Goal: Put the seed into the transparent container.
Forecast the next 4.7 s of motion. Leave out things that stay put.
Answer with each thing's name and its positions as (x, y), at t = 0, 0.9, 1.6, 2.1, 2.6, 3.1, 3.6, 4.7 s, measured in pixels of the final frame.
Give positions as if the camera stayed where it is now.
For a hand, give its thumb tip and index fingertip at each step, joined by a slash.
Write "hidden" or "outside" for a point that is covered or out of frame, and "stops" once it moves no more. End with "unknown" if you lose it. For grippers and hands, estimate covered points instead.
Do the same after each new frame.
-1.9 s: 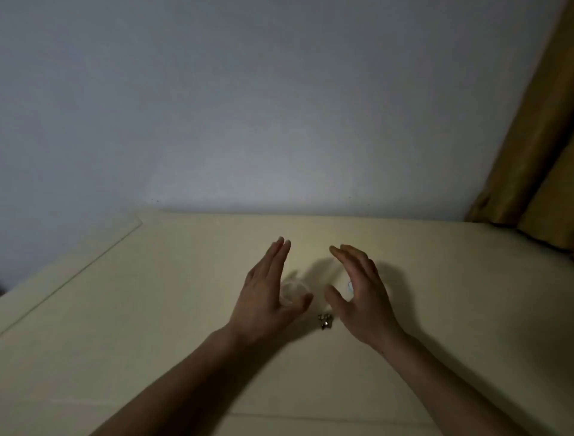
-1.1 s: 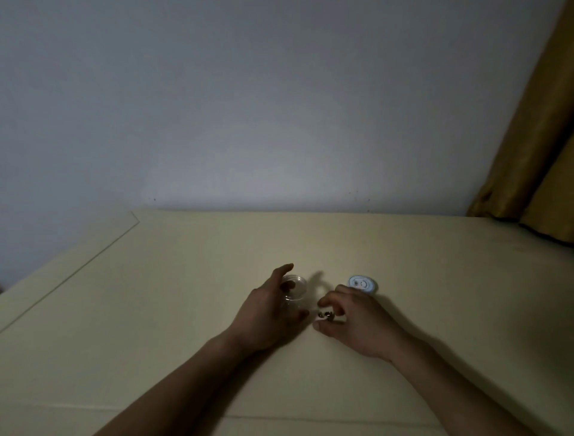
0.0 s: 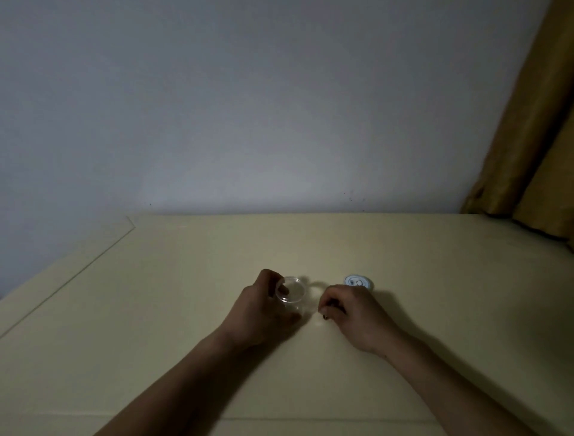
left hand: (302, 312)/(281, 281) (303, 315)/(292, 281) stops
right hand: (326, 309)/(323, 315) (304, 278)/(303, 279) (305, 280)/(298, 278) (317, 301)/(324, 272) (302, 331)/(314, 303) (308, 313)/(309, 310) (324, 309)/(317, 312) (321, 277)/(315, 275)

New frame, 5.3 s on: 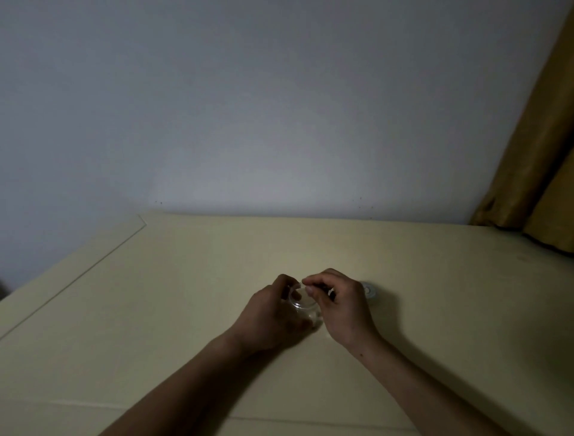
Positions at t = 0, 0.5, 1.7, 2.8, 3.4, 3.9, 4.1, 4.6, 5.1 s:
small dark seed: hidden hidden hidden hidden (331, 293) (311, 288) (311, 289) (310, 289) hidden
right hand: (310, 288)/(302, 283) (321, 279)/(314, 274) (322, 320)/(324, 312) (334, 310)/(329, 315) (334, 295)/(334, 303) (313, 287)/(313, 292) (312, 286)/(310, 288) (313, 284)/(305, 286) (333, 274)/(328, 277)

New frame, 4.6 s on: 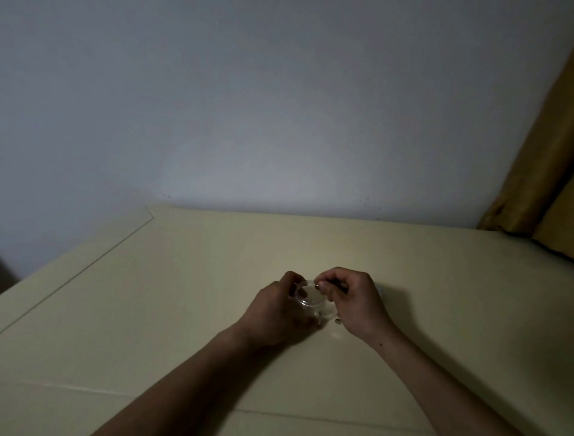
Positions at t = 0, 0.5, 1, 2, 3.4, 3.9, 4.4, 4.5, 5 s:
bunch of small dark seeds: (338, 321) (338, 321) (338, 321) hidden (342, 309) (343, 304) (325, 277) (320, 279) hidden
right hand: (320, 282)/(313, 283) (341, 272)/(336, 275) (326, 328)/(324, 302) (338, 318)/(335, 319) (351, 313)/(340, 315) (350, 308)/(342, 310) (328, 280)/(324, 280) (323, 281)/(318, 279) (322, 278)/(317, 274)

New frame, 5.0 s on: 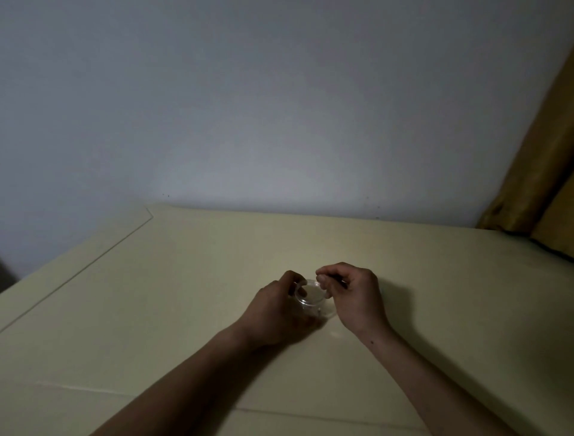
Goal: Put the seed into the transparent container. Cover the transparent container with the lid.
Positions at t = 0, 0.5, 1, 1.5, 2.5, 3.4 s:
transparent container: (309, 300) (310, 297) (305, 287) (312, 283) (315, 291) (326, 302)
round lid with blue-white label: hidden hidden (359, 282) (335, 280) (332, 292) (329, 289)
left hand: (321, 315)/(303, 282) (318, 315)/(305, 280) (315, 302)/(308, 265) (310, 283)/(307, 273) (320, 308)/(312, 282) (315, 310)/(307, 296)
right hand: (321, 277)/(317, 274) (349, 275)/(358, 256) (349, 286)/(349, 270) (335, 297)/(332, 266) (331, 286)/(328, 271) (324, 303)/(326, 284)

